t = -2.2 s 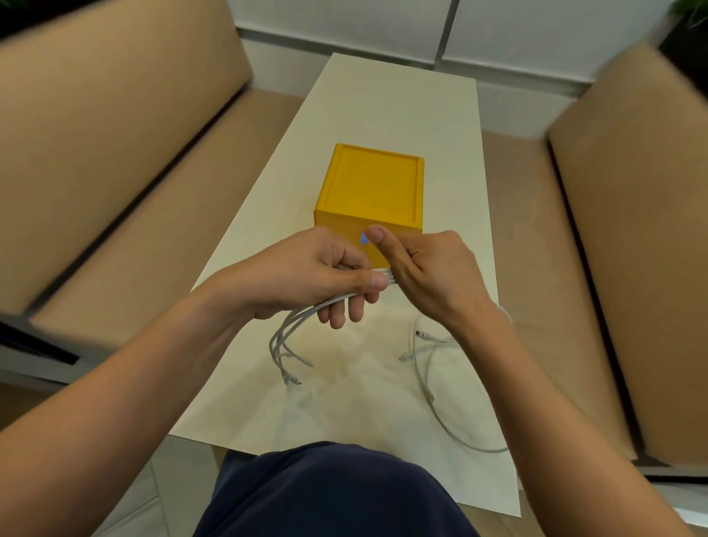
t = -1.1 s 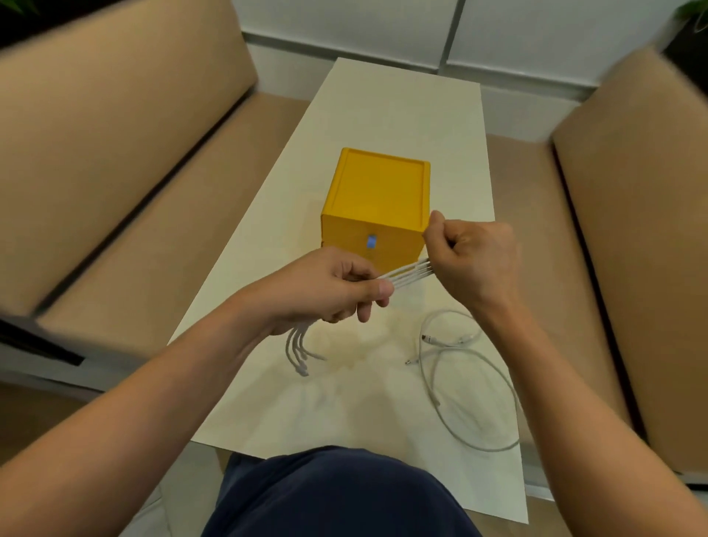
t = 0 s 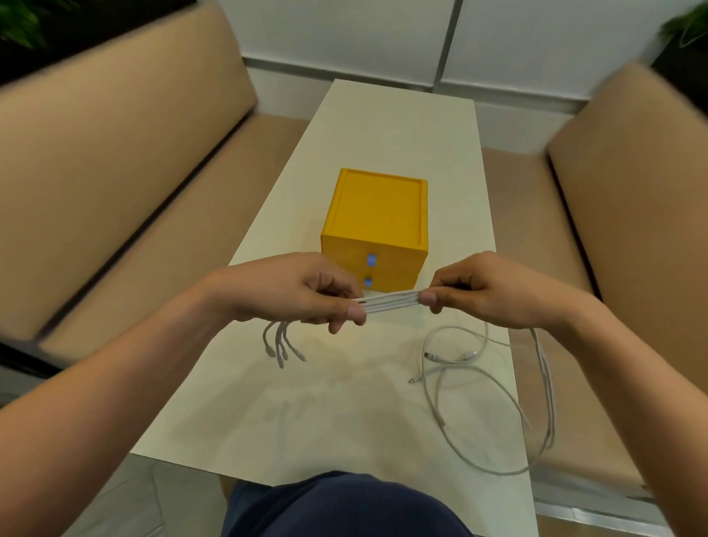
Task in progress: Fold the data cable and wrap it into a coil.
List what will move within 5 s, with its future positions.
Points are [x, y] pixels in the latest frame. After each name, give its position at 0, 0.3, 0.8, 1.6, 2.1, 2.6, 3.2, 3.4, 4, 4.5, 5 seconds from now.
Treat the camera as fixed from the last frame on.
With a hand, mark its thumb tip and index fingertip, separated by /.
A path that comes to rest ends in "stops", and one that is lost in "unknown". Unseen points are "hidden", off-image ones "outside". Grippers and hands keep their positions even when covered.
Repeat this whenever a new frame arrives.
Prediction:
bundle of white data cables: [391, 300] [401, 293] [402, 257] [406, 264] [404, 272] [392, 289] [390, 280] [382, 289] [395, 287] [385, 281] [394, 276]
left hand: [363, 307]/[353, 322] [385, 300]/[371, 318] [388, 266]/[380, 289] [396, 270]/[378, 288] [381, 273]/[385, 303] [366, 285]/[363, 309] [375, 286]/[376, 305] [382, 292]/[382, 310] [381, 291]/[374, 316] [375, 287]/[364, 312] [392, 276]/[382, 293]
right hand: [422, 290]/[432, 309] [420, 275]/[442, 293] [423, 248]/[438, 270] [423, 256]/[427, 269] [432, 261]/[432, 271] [424, 276]/[434, 288] [416, 270]/[407, 262] [394, 283]/[388, 290] [412, 280]/[418, 294] [398, 271]/[402, 288] [400, 274]/[416, 297]

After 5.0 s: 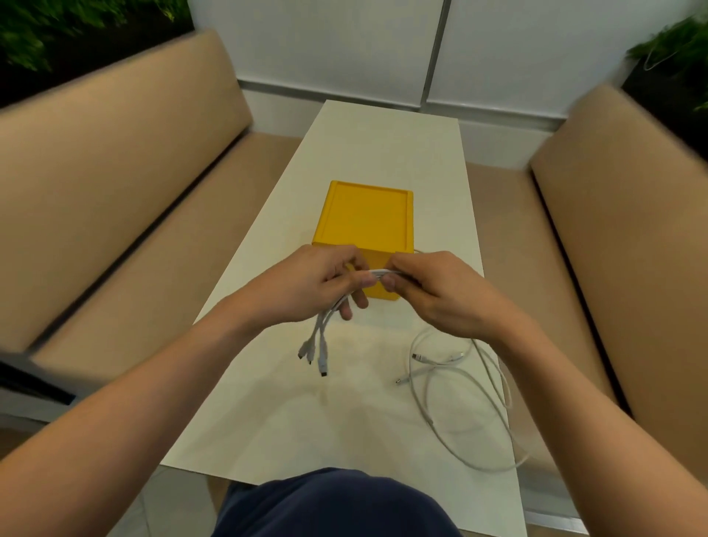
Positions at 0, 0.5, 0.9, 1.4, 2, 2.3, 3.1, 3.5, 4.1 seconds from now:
bundle of white data cables: [378, 273] [376, 284] [378, 277] [364, 280] [369, 295] [369, 298] [361, 308] [338, 311] [352, 285]
left hand: [376, 273]/[368, 290] [356, 288]/[374, 296] [357, 279]/[370, 297] [348, 282]/[347, 301] [350, 298]/[351, 314] [361, 294]/[362, 312] [355, 313]/[346, 333] [327, 314]/[330, 333] [338, 300]/[342, 296]
right hand: [384, 272]/[398, 292] [392, 271]/[395, 286] [397, 264]/[395, 273] [380, 273]/[399, 293] [390, 284]/[401, 302] [377, 290]/[371, 299] [371, 296]/[383, 314] [349, 306]/[347, 307] [371, 276]/[378, 295]

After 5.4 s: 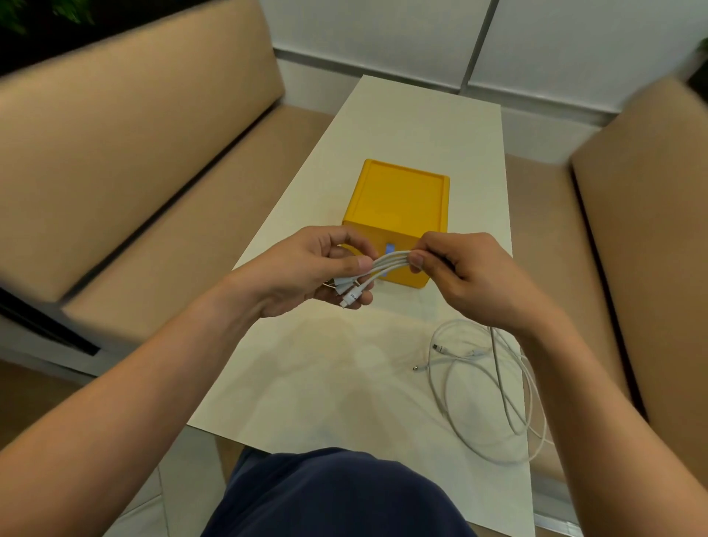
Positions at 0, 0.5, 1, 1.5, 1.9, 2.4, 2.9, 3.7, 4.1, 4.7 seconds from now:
bundle of white data cables: [391, 261] [391, 264] [388, 279] [411, 262] [404, 271] [396, 274] [398, 269] [385, 251] [386, 224] [370, 207]
left hand: [369, 264]/[373, 262] [379, 268]/[391, 283] [380, 290]/[399, 293] [382, 270]/[393, 291] [384, 287]/[384, 310] [390, 293]/[392, 317] [393, 287]/[412, 288] [393, 265]/[410, 293] [396, 232]/[421, 257] [390, 210]/[416, 226]
right hand: [414, 252]/[416, 273] [410, 255]/[413, 276] [398, 271]/[414, 287] [424, 270]/[420, 282] [418, 266]/[416, 271] [411, 259]/[406, 268] [412, 249]/[409, 263] [396, 233]/[378, 246] [395, 247]/[385, 242] [382, 246]/[381, 227]

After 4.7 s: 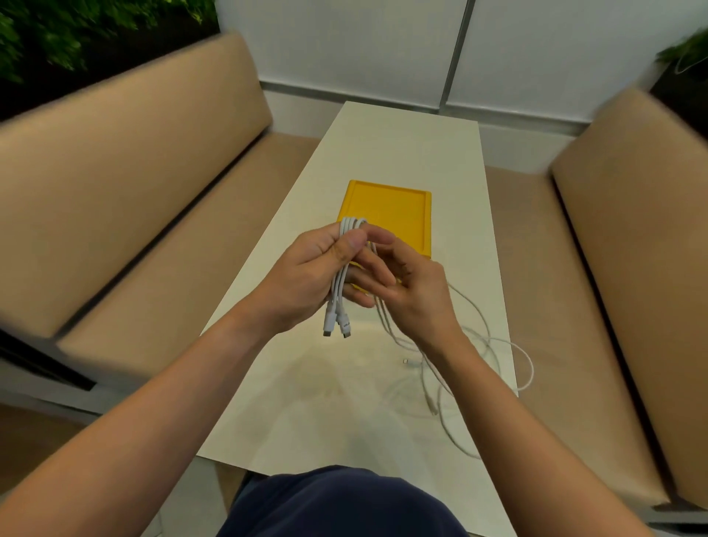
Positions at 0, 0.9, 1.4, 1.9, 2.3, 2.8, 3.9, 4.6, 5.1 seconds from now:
bundle of white data cables: [350, 226] [332, 213] [336, 210] [335, 255] [339, 266] [339, 289] [367, 299] [357, 306] [351, 290]
left hand: [366, 227]/[392, 241] [343, 219]/[376, 205] [342, 216]/[376, 203] [340, 208]/[372, 196] [340, 217]/[364, 203] [351, 240]/[364, 217] [375, 274]/[382, 289] [376, 267]/[402, 292] [363, 253]/[364, 296]
right hand: [365, 262]/[362, 244] [383, 239]/[379, 227] [370, 251]/[371, 231] [359, 258]/[346, 266] [356, 279]/[346, 287] [345, 298]/[344, 314] [377, 297]/[377, 293] [373, 272]/[381, 266] [365, 266]/[349, 271]

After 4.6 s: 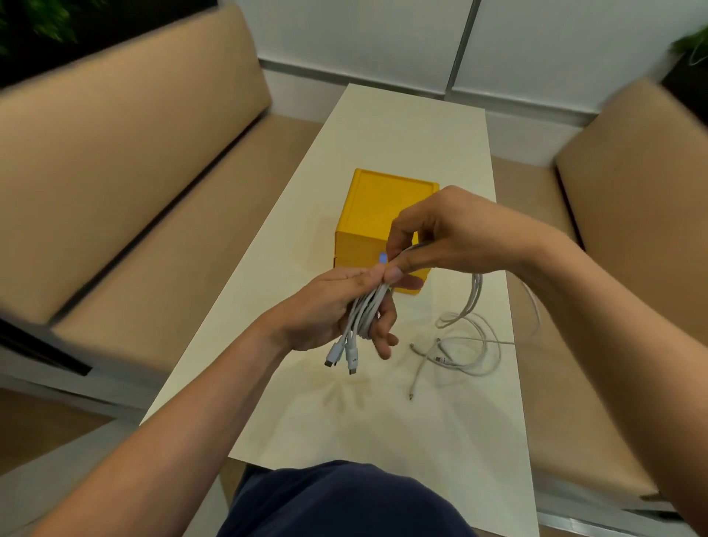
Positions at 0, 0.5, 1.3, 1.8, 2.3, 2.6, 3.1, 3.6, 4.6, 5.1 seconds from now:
bundle of white data cables: [368, 306] [363, 289] [394, 249] [371, 272] [383, 261] [385, 248] [374, 251] [405, 255] [361, 248] [384, 215]
left hand: [390, 266]/[414, 291] [377, 251]/[377, 296] [388, 224]/[380, 270] [390, 234]/[414, 257] [391, 232]/[403, 253] [398, 222]/[399, 255] [381, 217]/[395, 268] [400, 252]/[420, 280] [357, 194]/[378, 195] [397, 222]/[402, 239]
right hand: [387, 272]/[395, 264] [378, 264]/[360, 268] [407, 247]/[392, 221] [405, 246]/[388, 242] [411, 230]/[395, 231] [408, 235]/[395, 232] [407, 239]/[385, 229] [409, 251]/[395, 219] [367, 301]/[370, 313] [385, 304]/[377, 290]

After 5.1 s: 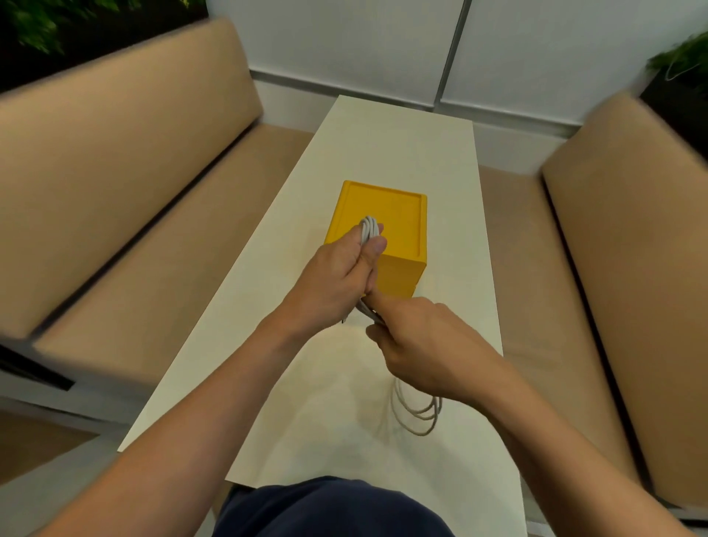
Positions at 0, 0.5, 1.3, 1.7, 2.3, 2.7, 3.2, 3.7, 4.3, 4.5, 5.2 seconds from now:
bundle of white data cables: [370, 230] [388, 320] [380, 283] [373, 267] [379, 259] [380, 290] [385, 260] [383, 266] [387, 261] [372, 255] [361, 277]
left hand: [382, 237]/[388, 253] [395, 275]/[383, 295] [373, 286]/[391, 317] [369, 254]/[382, 290] [374, 233]/[389, 279] [380, 258]/[408, 281] [389, 229]/[407, 268] [382, 242]/[406, 281] [362, 214]/[399, 235] [355, 212]/[385, 225] [373, 229]/[384, 242]
right hand: [371, 320]/[363, 305] [399, 330]/[383, 315] [394, 275]/[366, 257] [402, 264]/[385, 243] [415, 253]/[398, 239] [417, 253]/[399, 247] [415, 243]/[399, 232] [409, 244]/[394, 223] [389, 283]/[379, 262] [366, 315]/[384, 260] [381, 322]/[377, 312]

